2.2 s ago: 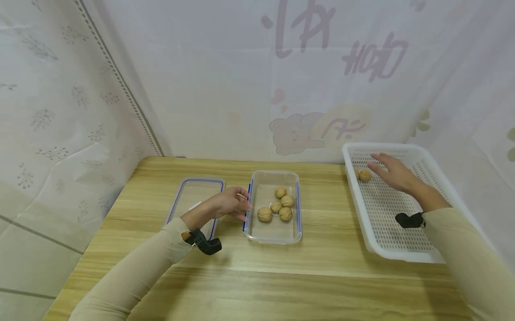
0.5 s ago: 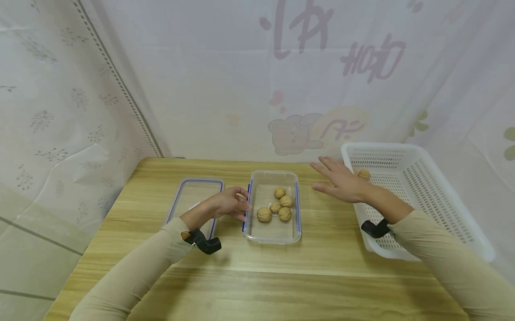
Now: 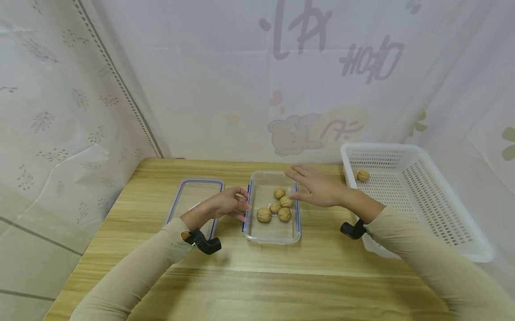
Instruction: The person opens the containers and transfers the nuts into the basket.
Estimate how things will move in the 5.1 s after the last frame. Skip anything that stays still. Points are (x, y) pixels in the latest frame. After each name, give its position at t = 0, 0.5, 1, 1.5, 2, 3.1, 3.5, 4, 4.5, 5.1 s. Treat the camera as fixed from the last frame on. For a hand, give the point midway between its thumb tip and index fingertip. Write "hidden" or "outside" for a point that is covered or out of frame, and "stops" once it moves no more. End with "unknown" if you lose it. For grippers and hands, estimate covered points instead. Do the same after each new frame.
large tan walnut: (264, 215) (264, 215) (264, 215) (263, 215) (262, 213) (277, 191) (297, 179) (327, 167) (357, 159) (373, 158)
right hand: (281, 184) (259, 196) (254, 207) (255, 215) (253, 215) (268, 193) (288, 180) (320, 167) (350, 157) (366, 156)

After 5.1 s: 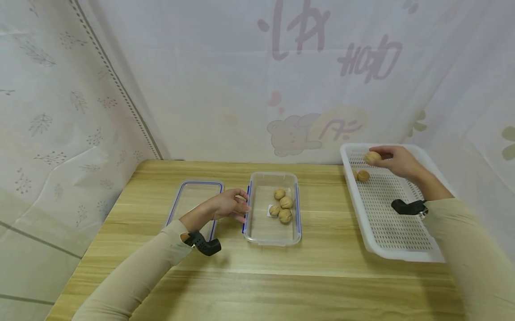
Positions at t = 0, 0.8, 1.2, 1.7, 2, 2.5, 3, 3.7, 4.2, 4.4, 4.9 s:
large tan walnut: (373, 158) (376, 169) (375, 175) stops
right hand: (366, 156) (372, 167) (371, 173) (371, 174) (373, 174) (375, 162) (365, 161) (329, 166) (301, 172) (291, 175) (269, 180)

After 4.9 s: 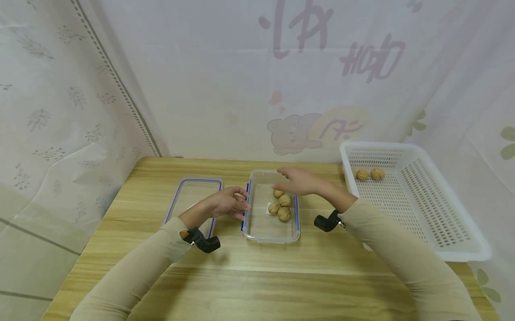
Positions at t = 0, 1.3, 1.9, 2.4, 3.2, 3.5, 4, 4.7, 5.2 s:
round tan walnut: (278, 193) (271, 192) (266, 194) (267, 187) (281, 177) (290, 172) (313, 165) (351, 160) (376, 157)
right hand: (269, 178) (264, 191) (259, 194) (259, 187) (271, 178) (282, 173) (304, 165) (343, 159) (369, 156)

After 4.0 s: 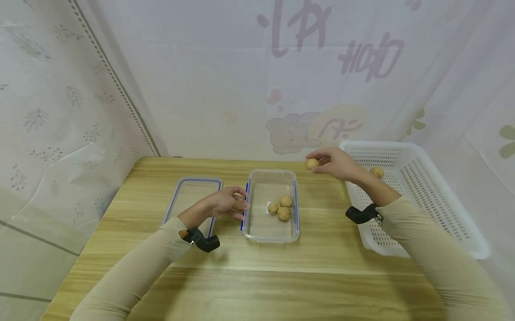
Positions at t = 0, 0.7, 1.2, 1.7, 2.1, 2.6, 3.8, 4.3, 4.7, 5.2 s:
round tan walnut: (312, 164) (351, 159) (375, 156) (388, 160) (391, 163) (390, 171) (387, 175) stops
right hand: (304, 164) (342, 158) (368, 155) (381, 159) (387, 162) (388, 170) (387, 174) (390, 164) (379, 152) (355, 149)

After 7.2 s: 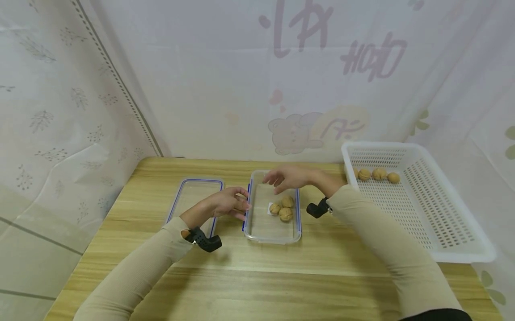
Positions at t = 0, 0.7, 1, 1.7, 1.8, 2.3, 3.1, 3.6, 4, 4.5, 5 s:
small tan walnut: (274, 209) (274, 209) (274, 208) (268, 202) (268, 201) (276, 188) (320, 166) (350, 162) (365, 167) (361, 181) (361, 187)
right hand: (262, 189) (267, 208) (268, 210) (261, 204) (260, 203) (266, 191) (312, 166) (344, 160) (359, 165) (355, 181) (354, 188)

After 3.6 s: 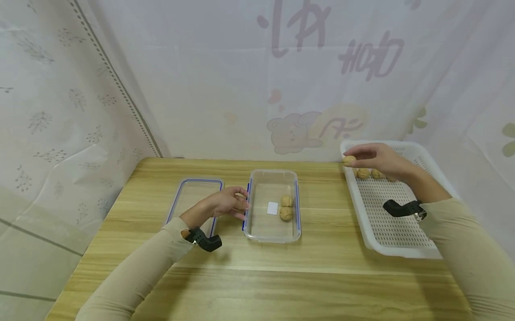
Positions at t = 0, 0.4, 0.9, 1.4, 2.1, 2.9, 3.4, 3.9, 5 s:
small tan walnut: (349, 160) (364, 166) (360, 179) (360, 185) hidden hidden hidden hidden hidden
right hand: (343, 159) (358, 164) (354, 180) (353, 187) (351, 185) (363, 157) (345, 158) (324, 161) (280, 173)

